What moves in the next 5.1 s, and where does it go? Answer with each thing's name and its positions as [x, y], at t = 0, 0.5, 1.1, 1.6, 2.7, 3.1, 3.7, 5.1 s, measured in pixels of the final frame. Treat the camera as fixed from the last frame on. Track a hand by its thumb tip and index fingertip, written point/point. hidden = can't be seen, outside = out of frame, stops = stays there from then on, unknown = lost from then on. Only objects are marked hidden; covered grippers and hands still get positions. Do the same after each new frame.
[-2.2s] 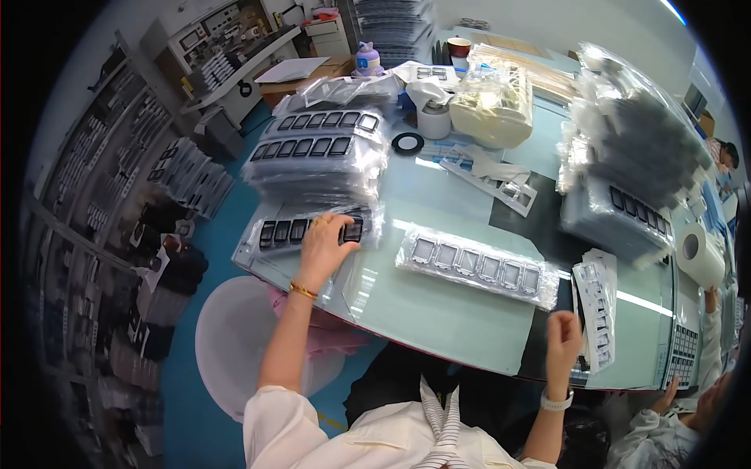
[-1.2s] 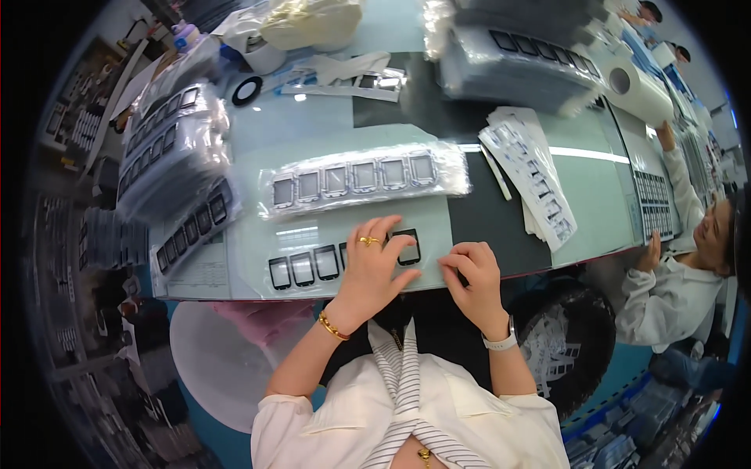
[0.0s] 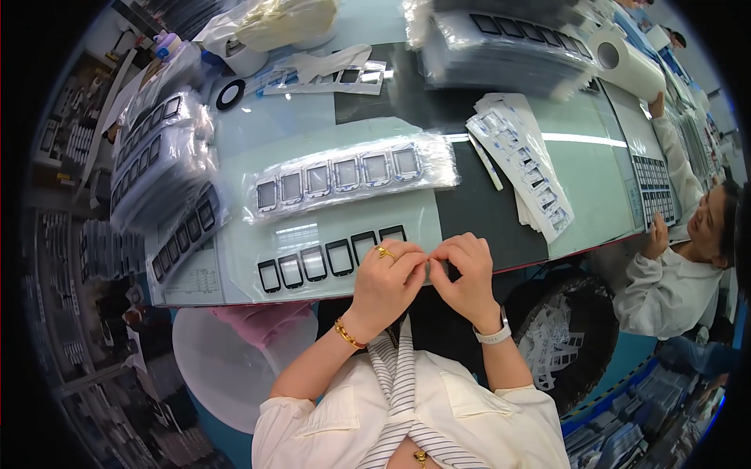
transparent cover film: [330, 260] [329, 259] [330, 252] [217, 281] hidden hidden hidden hidden
white backing sheet with rectangular cutouts: [523, 171] [523, 171] [523, 171] [523, 171] [466, 191] [359, 251] [323, 300] [380, 338]
left hand: [420, 264]/[420, 259] [418, 261]/[417, 255] [364, 238]/[374, 235] [176, 310]/[175, 290] [215, 262]/[216, 227] [420, 292]/[417, 241] [315, 317]/[350, 280] [382, 304]/[376, 305]
right hand: [435, 262]/[440, 261] [437, 262]/[441, 262] [450, 233]/[460, 234] [458, 229]/[471, 233] [545, 211]/[545, 188] [431, 275]/[421, 265] [436, 302]/[422, 291] [413, 318]/[405, 312]

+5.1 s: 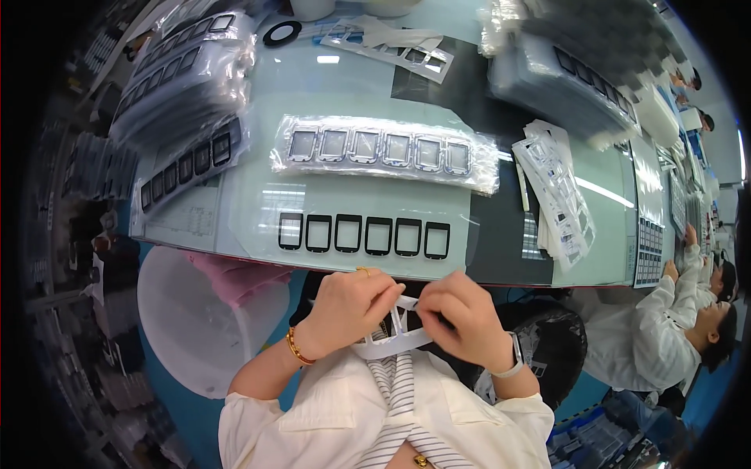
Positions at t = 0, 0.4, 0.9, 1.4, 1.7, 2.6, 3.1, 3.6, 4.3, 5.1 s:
white backing sheet with rectangular cutouts: [391, 326] [404, 316] [401, 308] [402, 309] [401, 309] [403, 308] [411, 309] [407, 309] [413, 310] [394, 312]
left hand: [394, 290]/[386, 290] [416, 286]/[418, 279] [416, 282]/[425, 267] [414, 279]/[426, 267] [415, 281]/[424, 266] [414, 280]/[426, 267] [427, 280]/[443, 264] [432, 282]/[441, 262] [428, 279]/[434, 257] [406, 292]/[400, 286]
right hand: [426, 312]/[423, 304] [466, 233]/[467, 233] [455, 234]/[457, 232] [455, 233]/[458, 232] [457, 235]/[459, 233] [454, 234]/[456, 231] [453, 236]/[455, 234] [454, 232]/[457, 227] [471, 242]/[478, 219] [419, 291]/[423, 282]

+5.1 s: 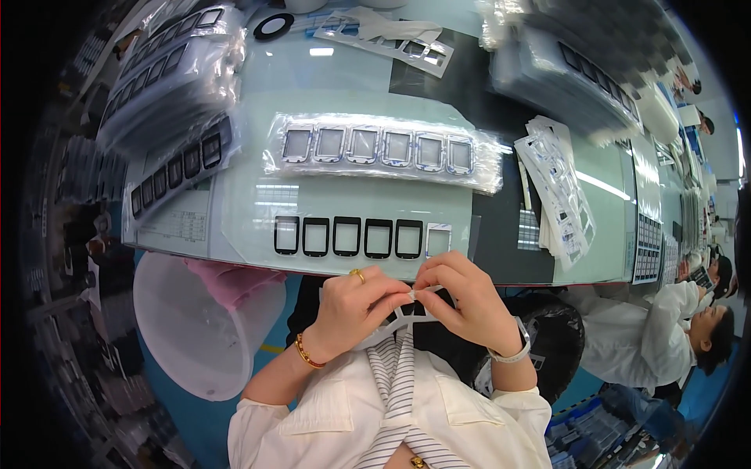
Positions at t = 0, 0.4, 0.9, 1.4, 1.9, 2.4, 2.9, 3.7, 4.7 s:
white backing sheet with rectangular cutouts: [397, 319] [387, 320] [381, 315] [378, 309] [377, 310] [380, 308] [384, 309] [384, 311] [362, 313]
white adhesive frame: hidden hidden [417, 245] [406, 241] [406, 241] [407, 240] [407, 240] [407, 240] [395, 243]
left hand: [408, 296]/[401, 290] [398, 293]/[391, 291] [393, 286]/[388, 283] [399, 281]/[400, 268] [400, 281]/[400, 267] [398, 277]/[403, 262] [406, 276]/[415, 261] [407, 276]/[416, 261] [362, 279]/[357, 279]
right hand: [421, 295]/[425, 286] [418, 297]/[421, 291] [444, 246]/[445, 244] [428, 227]/[430, 225] [428, 228]/[430, 226] [427, 228]/[429, 225] [429, 227]/[430, 220] [447, 239]/[426, 220] [407, 310]/[405, 305]

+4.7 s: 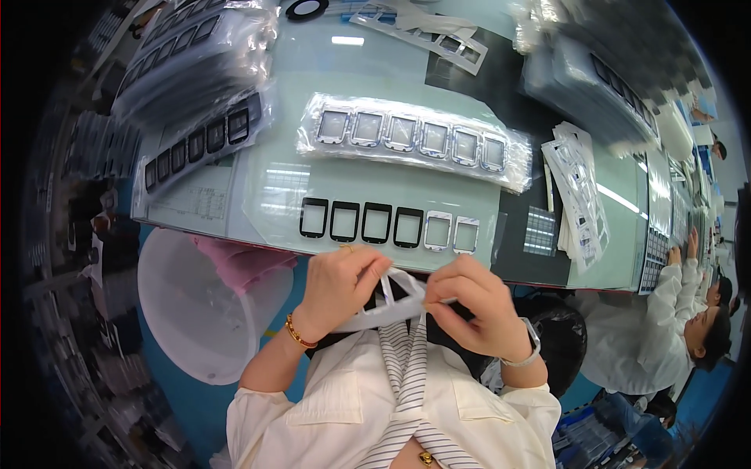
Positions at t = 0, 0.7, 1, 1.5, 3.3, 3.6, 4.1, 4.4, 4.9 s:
white backing sheet with rectangular cutouts: [387, 303] [391, 297] [390, 298] [391, 296] [388, 298] [382, 306] [365, 297] stops
left hand: [387, 268]/[382, 267] [393, 266]/[394, 256] [394, 266]/[394, 257] [393, 264]/[397, 250] [397, 279]/[393, 261] [384, 280]/[376, 277] [364, 263]/[360, 258] [368, 262]/[368, 252] [370, 263]/[370, 252]
right hand: [434, 301]/[435, 296] [428, 215]/[430, 214] [427, 215]/[429, 213] [427, 215]/[429, 213] [411, 294]/[413, 285] [405, 283]/[402, 272] [408, 215]/[411, 212] [399, 210]/[402, 207] [399, 211]/[402, 207]

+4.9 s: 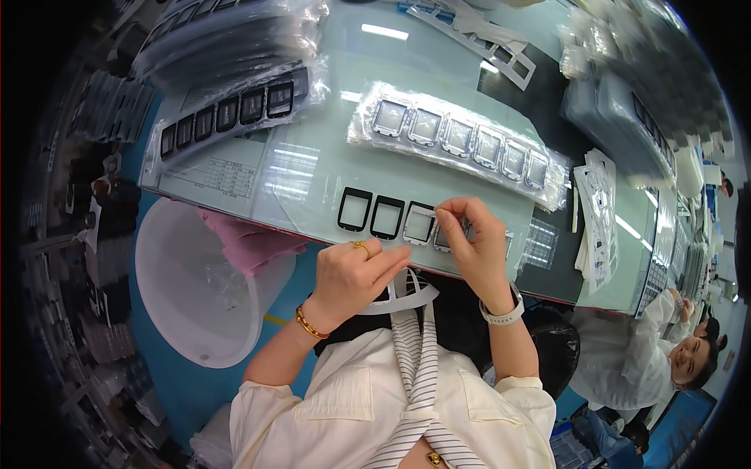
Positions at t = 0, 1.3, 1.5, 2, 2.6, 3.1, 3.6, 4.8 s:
white backing sheet with rectangular cutouts: [392, 294] [395, 298] [396, 299] [397, 297] [389, 296] [382, 297] [378, 300] [382, 306]
left hand: [403, 261]/[406, 251] [415, 260]/[423, 249] [415, 260]/[422, 251] [415, 266]/[409, 237] [382, 269]/[376, 268] [380, 271]/[370, 271] [381, 275]/[373, 273] [381, 282]/[386, 269]
right hand: [440, 214]/[442, 210] [441, 212]/[442, 207] [439, 208]/[440, 202] [430, 268]/[426, 238] [405, 285]/[403, 270] [400, 280]/[397, 269] [398, 281]/[399, 274] [402, 291]/[399, 280]

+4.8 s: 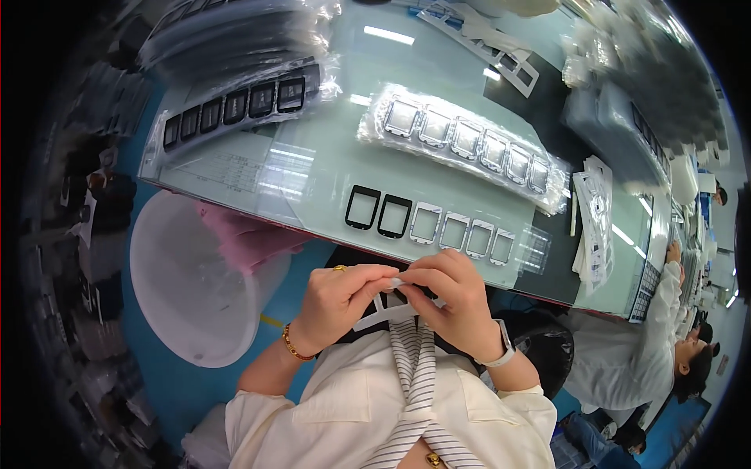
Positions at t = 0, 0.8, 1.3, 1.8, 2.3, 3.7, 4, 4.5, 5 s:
white backing sheet with rectangular cutouts: [387, 305] [387, 310] [373, 287] [375, 286] [376, 286] [382, 289] [382, 289] [379, 302] [374, 291]
left hand: [387, 280]/[392, 267] [391, 284]/[388, 278] [369, 261]/[370, 252] [377, 256]/[381, 244] [375, 255]/[382, 237] [386, 256]/[396, 242] [386, 255]/[395, 244] [388, 284]/[385, 251] [377, 284]/[371, 277]
right hand: [407, 290]/[406, 279] [408, 293]/[408, 284] [426, 217]/[427, 213] [418, 208]/[421, 206] [418, 209]/[421, 205] [418, 207]/[417, 197] [437, 219]/[421, 195] [408, 283]/[390, 262] [397, 277]/[388, 265]

